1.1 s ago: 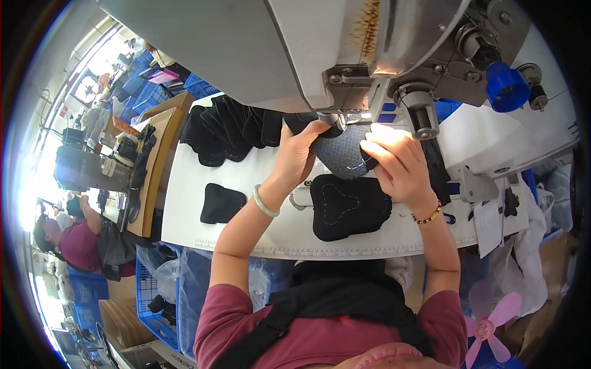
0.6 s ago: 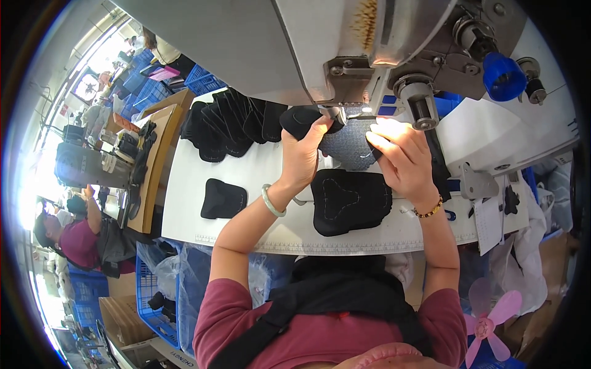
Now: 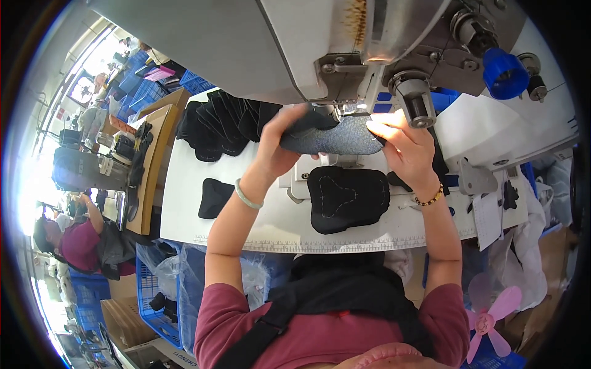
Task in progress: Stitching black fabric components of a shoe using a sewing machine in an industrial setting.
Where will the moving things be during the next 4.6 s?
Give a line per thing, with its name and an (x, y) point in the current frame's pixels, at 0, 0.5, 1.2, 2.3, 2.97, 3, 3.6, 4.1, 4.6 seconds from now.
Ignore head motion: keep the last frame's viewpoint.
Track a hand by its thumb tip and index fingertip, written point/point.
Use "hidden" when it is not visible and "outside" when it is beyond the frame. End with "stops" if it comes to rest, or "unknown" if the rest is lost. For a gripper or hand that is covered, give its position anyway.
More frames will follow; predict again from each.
black and gray shoe panel with sewn patch: (332, 135) (332, 135) (329, 126) (266, 115) stops
black mesh shoe panel with dashed markings: (348, 198) (348, 198) (348, 198) (346, 194) (348, 178) (347, 178) (343, 178) (342, 161) (341, 149)
small black fabric patch: (397, 180) (397, 180) (403, 177) (344, 192) (344, 179) (344, 179) (338, 177) (327, 161) (324, 147)
left hand: (296, 109)/(320, 116) (320, 128)/(325, 126) (298, 121)/(308, 116) (331, 200)/(311, 178) (344, 182)/(335, 170) (344, 181)/(335, 171) (339, 180)/(333, 168) (322, 161)/(321, 148) (316, 145)/(316, 135)
right hand: (390, 136)/(373, 126) (386, 131)/(381, 120) (411, 172)/(415, 163) (361, 208)/(355, 198) (358, 197)/(353, 184) (357, 197)/(353, 184) (353, 199)/(351, 186) (374, 184)/(356, 168) (372, 169)/(351, 153)

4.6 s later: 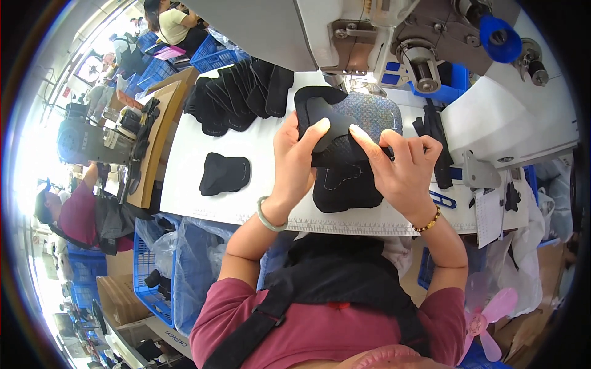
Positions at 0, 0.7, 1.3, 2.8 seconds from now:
black mesh shoe panel with dashed markings: (348, 125) (342, 109) (341, 109) (345, 111)
small black fabric patch: (331, 122) (325, 100) (322, 105) (344, 115)
left hand: (324, 121)/(324, 111) (322, 89)/(327, 83) (331, 92)/(333, 93) (330, 134)/(336, 99)
right hand: (378, 150)/(358, 131) (363, 132)/(347, 104) (372, 130)/(364, 119) (359, 129)/(355, 135)

